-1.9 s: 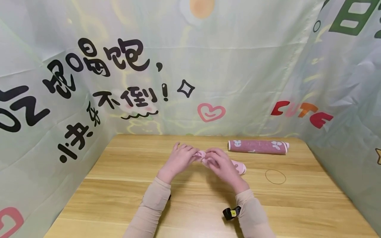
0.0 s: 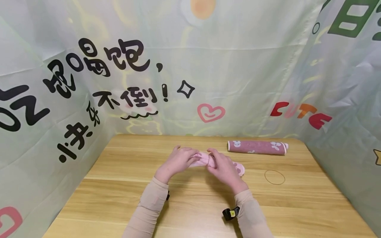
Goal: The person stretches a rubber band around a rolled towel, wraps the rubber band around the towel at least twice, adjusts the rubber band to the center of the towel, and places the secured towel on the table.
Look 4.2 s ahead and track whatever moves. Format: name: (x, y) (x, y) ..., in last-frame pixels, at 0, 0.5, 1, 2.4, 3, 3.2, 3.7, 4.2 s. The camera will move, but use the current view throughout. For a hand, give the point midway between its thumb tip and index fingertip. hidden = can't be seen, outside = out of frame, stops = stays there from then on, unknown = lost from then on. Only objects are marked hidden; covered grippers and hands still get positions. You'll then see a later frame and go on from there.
right hand: (211, 159) (212, 159) (211, 159) (204, 164) (209, 166) (209, 164) (211, 156) (210, 160)

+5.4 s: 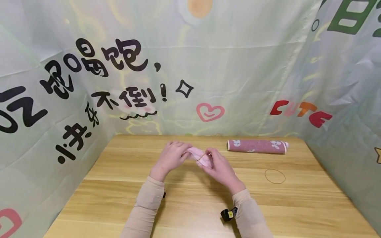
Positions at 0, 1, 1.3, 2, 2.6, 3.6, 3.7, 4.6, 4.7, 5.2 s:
left hand: (195, 150) (202, 155) (201, 153) stops
right hand: (206, 161) (214, 158) (212, 160) (208, 160) (207, 163) (205, 164) (206, 164) (206, 163) (207, 163) (212, 159)

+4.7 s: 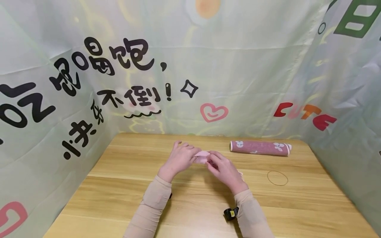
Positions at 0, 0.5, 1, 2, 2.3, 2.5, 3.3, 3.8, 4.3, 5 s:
light pink rolled towel: (205, 157) (208, 157) (207, 156) (210, 155) (213, 156) (213, 155) (211, 158) (212, 160) (210, 159) (208, 157)
thin brown rubber band: (208, 157) (212, 157) (210, 156) (214, 153) (220, 154) (219, 153) (214, 158) (213, 160) (210, 159) (210, 156)
left hand: (202, 154) (202, 154) (201, 153) (207, 155) (209, 156) (208, 155) (206, 152) (209, 160) (207, 158) (205, 156)
right hand: (210, 163) (215, 159) (213, 156) (219, 156) (227, 156) (226, 156) (214, 161) (218, 161) (216, 160) (212, 161)

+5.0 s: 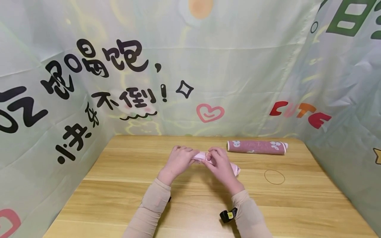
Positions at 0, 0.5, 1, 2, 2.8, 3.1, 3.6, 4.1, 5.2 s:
thin brown rubber band: (207, 157) (207, 156) (213, 155) (211, 160) (208, 160) (207, 159) (205, 157) (205, 158) (204, 164)
right hand: (209, 161) (210, 161) (218, 160) (214, 163) (214, 161) (214, 161) (209, 158) (211, 157) (209, 165)

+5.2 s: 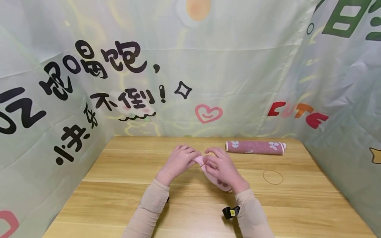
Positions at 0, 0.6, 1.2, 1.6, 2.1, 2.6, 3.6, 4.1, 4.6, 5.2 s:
right hand: (208, 165) (209, 165) (208, 158) (209, 161) (208, 161) (206, 161) (210, 168) (209, 157) (209, 161) (209, 164)

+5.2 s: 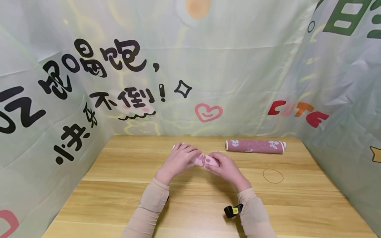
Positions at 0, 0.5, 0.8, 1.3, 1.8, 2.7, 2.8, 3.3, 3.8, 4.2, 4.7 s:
left hand: (202, 159) (202, 160) (200, 158) (201, 157) (202, 159) (201, 158) (202, 158) (202, 159) (198, 153) (200, 153) (194, 153)
right hand: (209, 163) (209, 163) (208, 161) (204, 161) (205, 165) (209, 158) (209, 159) (209, 166) (205, 159) (211, 160) (217, 159)

